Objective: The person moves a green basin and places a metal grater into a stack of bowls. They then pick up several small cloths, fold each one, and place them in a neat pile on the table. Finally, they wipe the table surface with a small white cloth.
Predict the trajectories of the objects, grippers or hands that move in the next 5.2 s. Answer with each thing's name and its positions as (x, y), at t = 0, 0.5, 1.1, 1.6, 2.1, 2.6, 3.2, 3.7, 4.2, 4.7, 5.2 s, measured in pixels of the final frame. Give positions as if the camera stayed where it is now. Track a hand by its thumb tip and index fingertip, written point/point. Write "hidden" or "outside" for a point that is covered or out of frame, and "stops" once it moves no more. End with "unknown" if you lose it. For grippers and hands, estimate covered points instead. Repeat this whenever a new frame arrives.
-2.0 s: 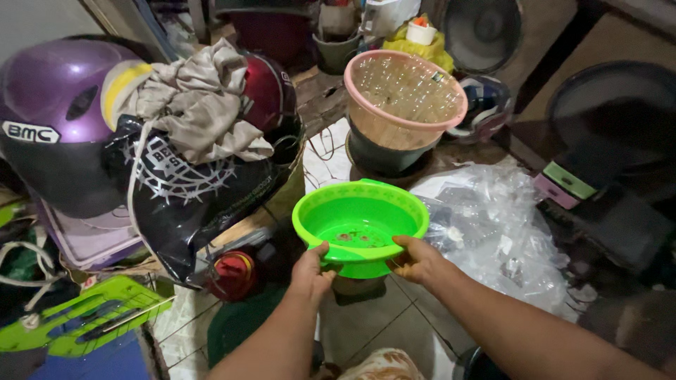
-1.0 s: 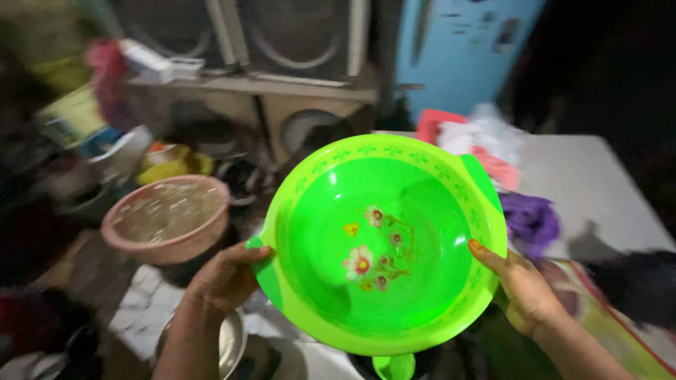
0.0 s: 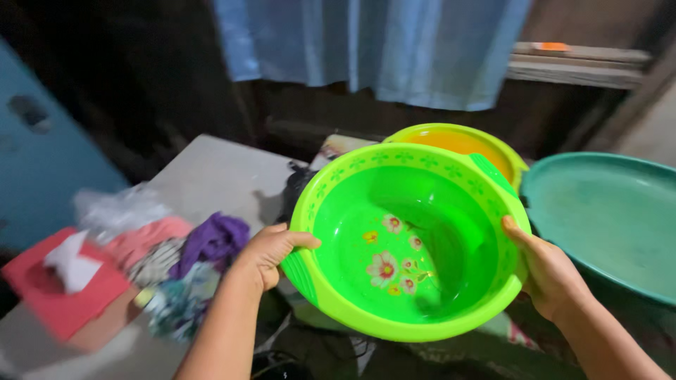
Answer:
green floral plastic basin: (407, 242) (505, 203) (521, 177) (439, 154) (331, 155) (255, 174) (339, 171) (509, 228) (594, 301) (588, 274) (586, 260)
round teal plastic tray: (606, 225) outside outside (518, 192) (317, 242) (263, 262) (233, 205) stops
stack of bowls with blue-handled strainer: hidden hidden hidden (616, 241) (616, 241) (616, 241) (616, 241) (616, 241) (616, 241) (641, 250) (636, 252)
left hand: (315, 241)/(317, 231) (418, 215)/(415, 210) (461, 216)/(449, 210) (389, 213)/(377, 207) (280, 209)/(268, 207) (208, 227)/(202, 223) (285, 210)/(280, 208) (426, 231)/(420, 223) (512, 273)/(508, 264) (509, 258)/(506, 250) (509, 253)/(506, 245)
right hand: (507, 222)/(490, 238) outside/(664, 309) outside (554, 243)/(547, 247) (371, 225)/(366, 232) (302, 216)/(298, 220) (385, 204)/(382, 204) (608, 259)/(608, 260) outside outside (674, 284)/(667, 284)

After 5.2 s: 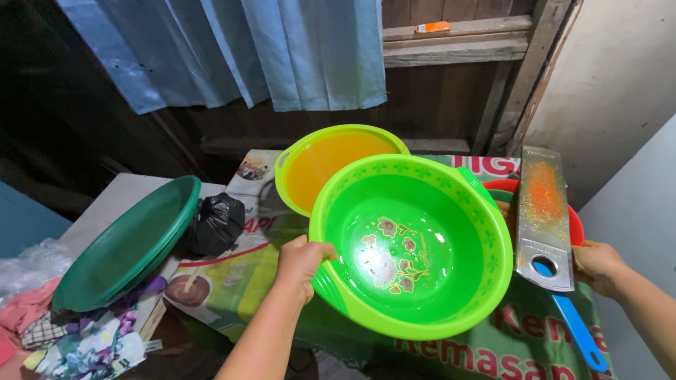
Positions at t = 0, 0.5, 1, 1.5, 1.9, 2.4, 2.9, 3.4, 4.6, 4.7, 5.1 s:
green floral plastic basin: (411, 247) (410, 235) (433, 199) (468, 255) (479, 258) (478, 257) (474, 256) (475, 258) (475, 264) (474, 266) (484, 270)
long metal grater: (544, 217) (569, 236) (675, 251) (563, 231) (496, 247) (485, 229) (497, 267) (505, 280) (489, 299) stops
stack of bowls with blue-handled strainer: (523, 220) (543, 245) (626, 259) (523, 241) (473, 264) stops
left hand: (332, 252)/(333, 243) (336, 246)/(336, 234) (379, 214)/(374, 207) (426, 261)/(422, 252) (419, 271)/(417, 266) (427, 268)/(391, 236) (427, 271)/(395, 240) (422, 273)/(393, 242) (395, 264)/(392, 259) (394, 265)/(395, 260) (372, 284)/(371, 277)
right hand: (561, 248)/(560, 248) (589, 272)/(586, 267) outside (589, 263)/(583, 258) (532, 273)/(531, 264) (489, 273)/(521, 228) (531, 332)/(547, 268) (534, 310)/(559, 270) (571, 297)/(568, 300) (572, 303)/(569, 305) (583, 309)/(601, 311)

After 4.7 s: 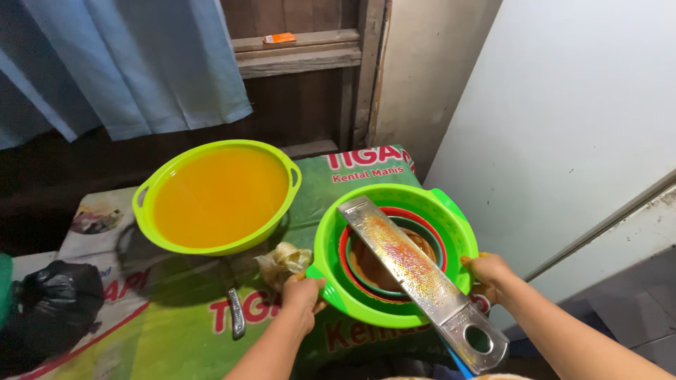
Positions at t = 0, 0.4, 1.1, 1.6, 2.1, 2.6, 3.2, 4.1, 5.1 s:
green floral plastic basin: (394, 254) (399, 254) (361, 272) (361, 272) (361, 272) (361, 272) (361, 272) (391, 260) (389, 258)
small clear bag of scraps: (282, 265) (282, 265) (259, 278) (288, 252) (402, 239) (378, 222) stops
kitchen knife: (233, 301) (233, 301) (233, 301) (230, 295) (224, 295) (225, 301) (267, 280) (396, 244) (385, 223)
left hand: (324, 278)/(321, 273) (308, 306)/(303, 299) (217, 344)/(215, 338) (249, 321)/(249, 308) (237, 331)/(242, 326) (242, 335)/(226, 319) (300, 347)/(291, 323) (354, 309)/(343, 279) (332, 287)/(321, 285)
right hand: (463, 258)/(460, 261) (473, 261)/(483, 258) (275, 284)/(268, 256) (339, 227)/(337, 209) (431, 222)/(441, 203) (413, 239)/(427, 216) (318, 284)/(328, 272) (413, 264)/(414, 243) (462, 241)/(472, 240)

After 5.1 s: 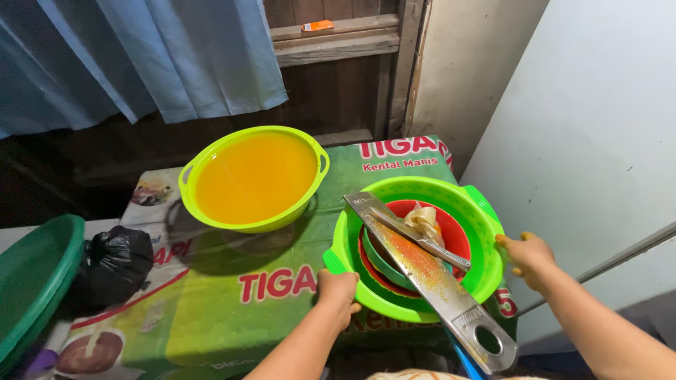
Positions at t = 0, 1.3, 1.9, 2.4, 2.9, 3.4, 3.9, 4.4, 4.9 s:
green floral plastic basin: (416, 249) (419, 228) (421, 218) (421, 203) (396, 199) stops
round teal plastic tray: (35, 287) (35, 287) (35, 287) (35, 287) (35, 287) (35, 287) outside outside outside
left hand: (357, 273)/(346, 270) (355, 239)/(350, 234) (359, 235)/(349, 228) (374, 234)/(354, 231) (223, 290)/(238, 293) (1, 321)/(64, 322) outside outside outside
right hand: (499, 238)/(510, 238) (491, 233)/(487, 239) (482, 246)/(475, 248) (478, 228)/(472, 229) (510, 197)/(505, 216) (352, 225)/(354, 211) (266, 248)/(269, 236) (236, 266)/(240, 256) (132, 349)/(128, 340)

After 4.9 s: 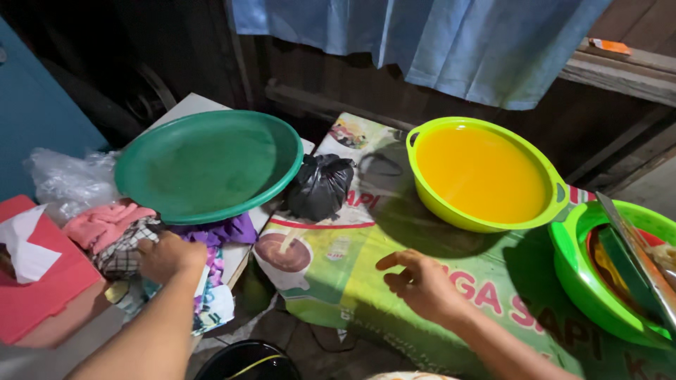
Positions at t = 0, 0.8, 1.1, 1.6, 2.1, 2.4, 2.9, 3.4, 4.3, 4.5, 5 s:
black and white checkered cloth: (125, 249) (131, 239) (100, 244) (201, 198) (306, 208) (316, 170) (395, 175) (325, 260) (191, 333) (211, 329) (223, 299)
purple cloth: (222, 230) (125, 265) (9, 349) (226, 207) (378, 258) (390, 228) (413, 256) (460, 308) (371, 335) outside (401, 280)
left hand: (192, 245)/(173, 245) (78, 229)/(68, 217) (14, 204)/outside (157, 80)/(146, 43) (268, 151)/(279, 146) (234, 130)/(246, 127) (414, 178)/(398, 144) (287, 169)/(275, 174) (237, 186)/(227, 167) (233, 233)/(227, 211) (27, 291)/(14, 260)
right hand: (391, 280)/(383, 269) (358, 278)/(351, 273) (329, 265)/(323, 265) (251, 199)/(271, 126) (361, 122)/(340, 133) (414, 108)/(403, 115) (426, 105)/(404, 107) (412, 145)/(414, 155) (299, 184)/(293, 165) (273, 231)/(269, 190) (411, 148)/(412, 124)

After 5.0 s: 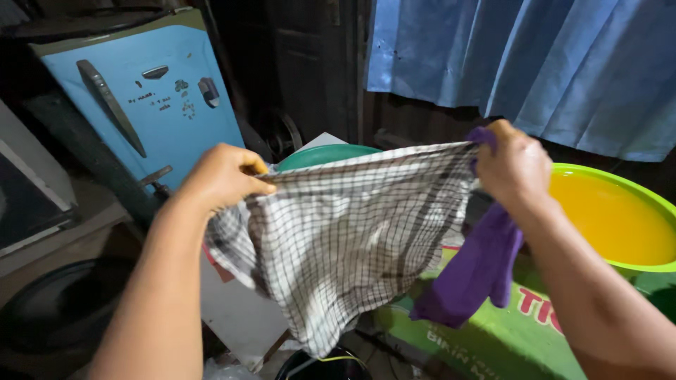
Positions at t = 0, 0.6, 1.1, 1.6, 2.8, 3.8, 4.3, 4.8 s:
black and white checkered cloth: (349, 234) (358, 209) (350, 274) (373, 237) (369, 223) (343, 259) (361, 262) (356, 206)
purple cloth: (475, 253) (525, 265) (406, 231) (487, 220) (484, 247) (466, 289) (442, 273) (453, 251)
left hand: (271, 193)/(265, 180) (186, 156)/(187, 141) (404, 198)/(394, 149) (363, 118)/(369, 121) (306, 166)/(304, 165) (319, 198)/(345, 193) (295, 197)/(327, 200) (293, 187)/(300, 178)
right hand: (485, 143)/(487, 130) (547, 111)/(529, 115) (390, 146)/(379, 144) (486, 93)/(521, 61) (443, 174)/(461, 154) (432, 206)/(428, 212) (446, 185)/(432, 186) (432, 176)/(433, 155)

